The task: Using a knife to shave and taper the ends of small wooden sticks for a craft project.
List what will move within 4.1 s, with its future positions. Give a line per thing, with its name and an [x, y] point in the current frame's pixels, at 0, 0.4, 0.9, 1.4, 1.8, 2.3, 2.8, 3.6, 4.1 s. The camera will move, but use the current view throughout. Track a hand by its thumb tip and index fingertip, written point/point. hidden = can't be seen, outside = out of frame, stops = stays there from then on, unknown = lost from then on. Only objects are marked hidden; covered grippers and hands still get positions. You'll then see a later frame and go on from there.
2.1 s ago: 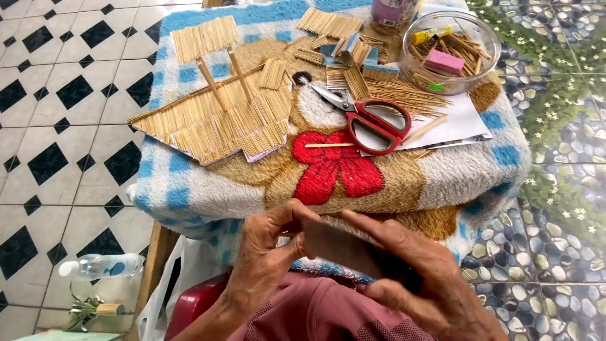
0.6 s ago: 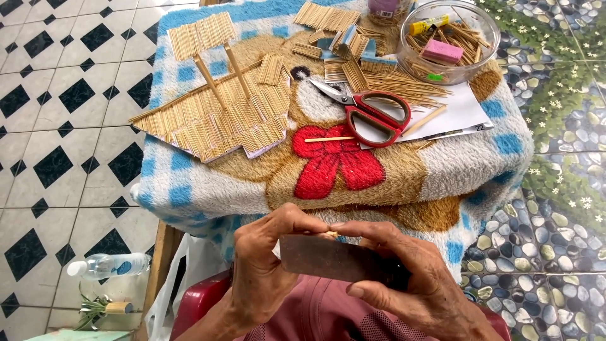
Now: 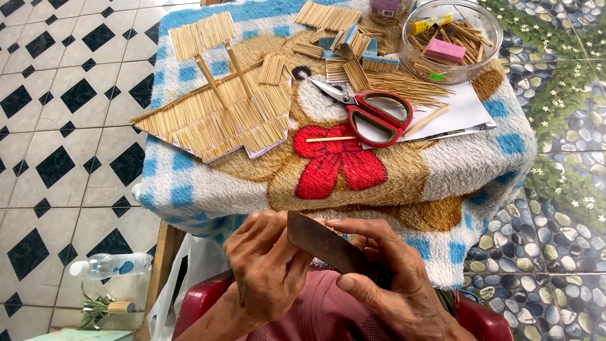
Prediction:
black-handled knife: [347, 256] [356, 235] [354, 253] [354, 256] [364, 233] [374, 250] [366, 257] [369, 231] [362, 262]
wooden stick (two-strip bunch): [319, 222] [321, 220] [324, 218] [324, 218] [325, 224] [326, 231] [330, 228] hidden hidden
left hand: [311, 228]/[317, 223] [340, 238]/[341, 237] [323, 227]/[318, 222] [307, 228]/[312, 244] [349, 242]/[344, 246] [338, 233]/[333, 232] [333, 231]/[326, 233] [366, 252]/[367, 242] [332, 244]/[330, 243]
right hand: [337, 278]/[330, 226] [359, 256]/[349, 218] [345, 277]/[332, 224] [344, 275]/[329, 225] [361, 242]/[355, 213] [386, 265]/[347, 223] [358, 283]/[342, 227] [379, 249]/[367, 211] [361, 291]/[339, 229]

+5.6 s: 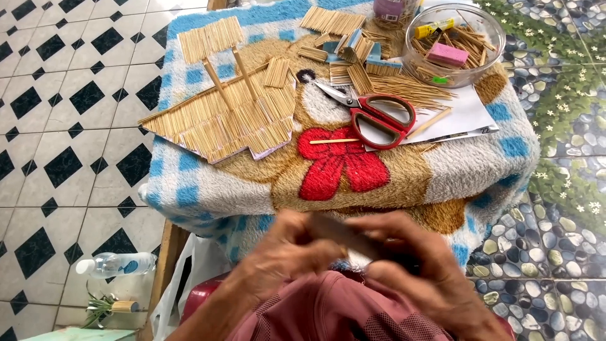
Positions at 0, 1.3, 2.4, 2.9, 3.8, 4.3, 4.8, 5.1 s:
black-handled knife: [367, 246] [366, 251] [362, 255] [364, 259] [359, 255] [367, 250] [366, 250] [363, 245]
left hand: [340, 252]/[344, 252] [344, 247]/[333, 244] [342, 252]/[324, 251] [342, 253]/[325, 256] [346, 254]/[325, 258] [346, 245]/[337, 252] [345, 246]/[328, 249] [344, 243]/[333, 249]
right hand: [363, 270]/[346, 227] [372, 267]/[358, 234] [359, 270]/[352, 240] [359, 268]/[350, 245] [356, 263]/[351, 249] [358, 258]/[353, 249] [356, 257]/[349, 245] [354, 255]/[350, 246]

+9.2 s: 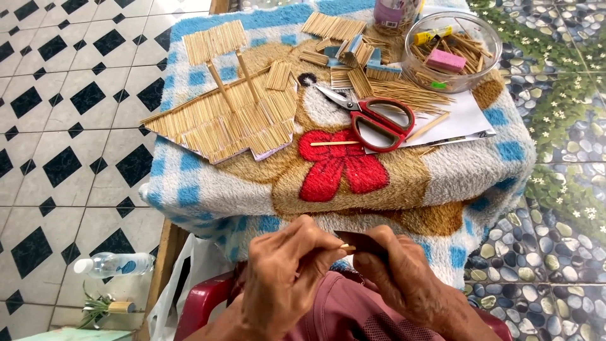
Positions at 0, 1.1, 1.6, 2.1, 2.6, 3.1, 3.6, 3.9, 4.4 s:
black-handled knife: [374, 247] [382, 290] [376, 308] [375, 281] [374, 268] [379, 255] [596, 129] [601, 145] [586, 144]
wooden stick (two-strip bunch): [341, 246] [351, 269] [353, 283] [349, 264] [347, 262] [342, 253] [532, 128] [548, 131] [550, 125]
left hand: [347, 247]/[336, 251] [351, 265]/[346, 256] [348, 280]/[345, 277] [347, 263]/[347, 260] [347, 259]/[343, 258] [342, 252]/[340, 248] [385, 197]/[397, 163] [492, 140]/[531, 122] [558, 112]/outside
right hand: [361, 256]/[356, 248] [361, 280]/[358, 261] [369, 294]/[354, 270] [368, 274]/[354, 259] [358, 268]/[354, 255] [364, 260]/[357, 249] [580, 149]/[575, 142] [578, 144]/[575, 143] [561, 137]/[566, 147]

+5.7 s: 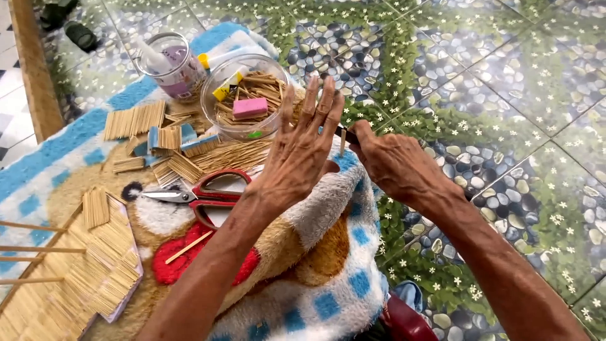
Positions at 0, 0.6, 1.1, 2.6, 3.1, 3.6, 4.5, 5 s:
black-handled knife: [365, 144] [362, 148] [354, 157] [331, 140] [304, 152] [271, 162] stops
wooden stick (two-strip bunch): [343, 142] [347, 144] [318, 141] outside outside outside outside outside
left hand: [341, 169]/[341, 94] [341, 188]/[340, 100] [324, 158]/[303, 122] outside outside outside outside outside
right hand: [358, 152]/[363, 146] [356, 160]/[359, 147] [342, 162]/[333, 133] [308, 180]/[303, 143] [269, 181]/[245, 149] [235, 202]/[217, 178] outside outside

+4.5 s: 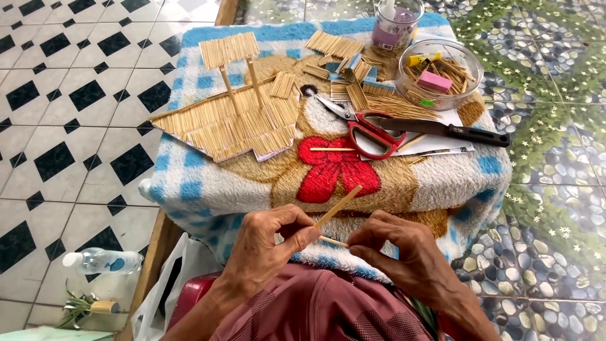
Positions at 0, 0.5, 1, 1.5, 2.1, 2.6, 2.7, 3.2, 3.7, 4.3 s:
wooden stick (two-strip bunch): [334, 218] [355, 214] [340, 230] [346, 240] [350, 223] [333, 222] [334, 220] [363, 191] [372, 184] [344, 137]
left hand: [322, 232]/[319, 235] [303, 225]/[307, 223] [317, 229]/[315, 222] [317, 235]/[318, 233] [318, 228]/[316, 226] [322, 223]/[321, 224] [324, 223]/[322, 221] [334, 142]/[334, 144] [336, 156]/[332, 153] [327, 142]/[328, 135]
right hand: [349, 247]/[348, 249] [388, 224]/[386, 215] [377, 231]/[379, 224] [391, 247]/[375, 236] [380, 226]/[382, 219] [356, 225]/[356, 218] [355, 225]/[357, 221] [381, 204]/[380, 202] [386, 200]/[385, 201] [338, 151]/[341, 153]

